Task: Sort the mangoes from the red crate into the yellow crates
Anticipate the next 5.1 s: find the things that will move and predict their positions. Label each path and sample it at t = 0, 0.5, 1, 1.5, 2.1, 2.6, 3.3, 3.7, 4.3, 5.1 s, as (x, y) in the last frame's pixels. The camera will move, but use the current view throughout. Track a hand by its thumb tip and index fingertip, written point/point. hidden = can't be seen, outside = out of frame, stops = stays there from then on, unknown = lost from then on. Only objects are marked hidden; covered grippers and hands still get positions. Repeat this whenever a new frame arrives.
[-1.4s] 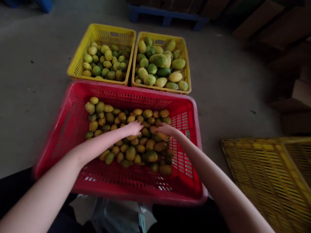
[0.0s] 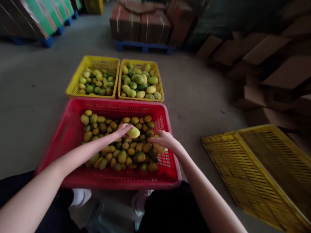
round yellow mango with a green side: (134, 133) (86, 139) (87, 146) (89, 151) (91, 146) (94, 146) (92, 150) (91, 162) (105, 158) (113, 151)
bumpy yellow-green mango: (158, 144) (117, 146) (115, 148) (115, 153) (114, 149) (117, 154) (117, 148) (102, 153) (70, 162) (89, 143)
left hand: (134, 127)/(132, 128) (76, 131)/(96, 135) (100, 159)/(94, 134) (102, 161)/(92, 139) (88, 144)/(97, 132) (86, 133)/(102, 130) (86, 137)/(98, 134) (91, 146)/(105, 138) (63, 144)/(76, 150) (84, 131)/(88, 131)
right hand: (149, 141)/(153, 138) (121, 137)/(113, 140) (119, 148)/(117, 137) (103, 162)/(119, 140) (113, 150)/(119, 137) (118, 139)/(112, 142) (117, 137)/(115, 134) (83, 175)/(89, 150) (97, 164)/(111, 148) (112, 145)/(114, 140)

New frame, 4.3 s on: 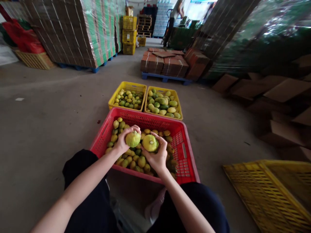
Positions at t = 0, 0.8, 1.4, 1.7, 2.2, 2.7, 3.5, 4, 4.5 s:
round yellow mango with a green side: (150, 143) (152, 142) (153, 145) (155, 149) (154, 149) (157, 141) (157, 141) (156, 139) (158, 135)
bumpy yellow-green mango: (133, 138) (134, 134) (135, 135) (137, 142) (136, 141) (135, 133) (139, 136) (140, 133) (142, 131)
left hand: (132, 127)/(136, 133) (134, 125)/(135, 127) (132, 126)/(137, 128) (138, 129)/(141, 134) (138, 129)/(139, 132) (134, 127)/(140, 124) (137, 130)/(140, 125) (137, 131)/(144, 127) (140, 126)/(142, 124)
right hand: (142, 146)/(155, 136) (153, 137)/(152, 136) (159, 134)/(150, 135) (159, 137)/(154, 138) (157, 137)/(152, 139) (161, 133)/(154, 129) (162, 134)/(159, 131) (160, 134)/(156, 130) (160, 132)/(163, 129)

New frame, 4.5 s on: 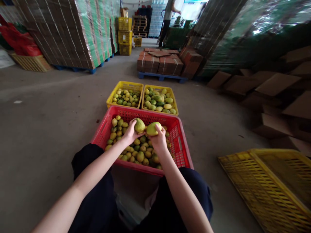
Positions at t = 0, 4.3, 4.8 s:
round yellow mango with a green side: (154, 129) (157, 103) (157, 103)
left hand: (137, 121)/(138, 119) (118, 137)/(117, 136) unknown
right hand: (155, 126)/(159, 123) (157, 136)/(155, 135) (160, 142)/(159, 136)

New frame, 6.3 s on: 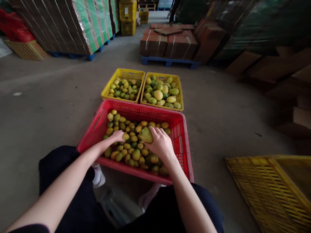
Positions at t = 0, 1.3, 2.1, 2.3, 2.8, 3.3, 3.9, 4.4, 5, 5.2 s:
large pale green mango: (146, 135) (144, 140) (143, 141) (141, 141) (144, 148) (143, 148) (145, 140) (144, 139) (144, 137) (144, 136)
oval yellow mango: (124, 137) (124, 133) (122, 136) (121, 135) (118, 139) (121, 142) (124, 139) (124, 137) stops
left hand: (129, 140)/(127, 136) (126, 138)/(127, 128) (123, 127)/(127, 128) (121, 125)/(129, 124) (120, 126)/(128, 129) (124, 128)/(131, 133) (124, 132)/(131, 134) (123, 131)/(128, 133) (132, 142)/(131, 128) (133, 144)/(132, 129)
right hand: (147, 141)/(148, 128) (138, 141)/(143, 134) (147, 133)/(143, 133) (146, 133)/(141, 133) (152, 137)/(141, 137) (153, 134)/(138, 139) (151, 135)/(143, 135) (150, 133)/(142, 134) (138, 143)/(150, 132) (138, 144)/(150, 131)

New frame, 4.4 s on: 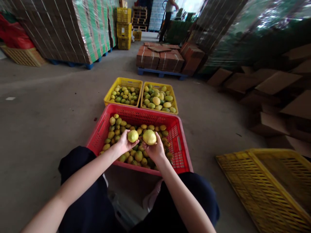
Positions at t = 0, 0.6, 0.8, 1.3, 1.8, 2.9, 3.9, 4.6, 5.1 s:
large pale green mango: (149, 137) (152, 133) (152, 133) (153, 135) (152, 138) (152, 145) (150, 140) (154, 140) (153, 142)
oval yellow mango: (133, 136) (140, 132) (140, 132) (134, 129) (133, 133) (134, 143) (131, 136) (133, 137) (134, 138)
left hand: (131, 131)/(135, 132) (143, 138)/(142, 126) (144, 140)/(143, 127) (131, 124)/(136, 122) (141, 140)/(139, 129) (135, 127)/(140, 134) (129, 129)/(135, 128) (131, 127)/(139, 123) (132, 128)/(139, 125)
right hand: (154, 132)/(147, 133) (147, 139)/(158, 129) (147, 140)/(157, 129) (158, 132)/(155, 129) (143, 143)/(154, 131) (158, 135)/(146, 133) (156, 132)/(148, 133) (161, 133)/(153, 128) (159, 132)/(153, 130)

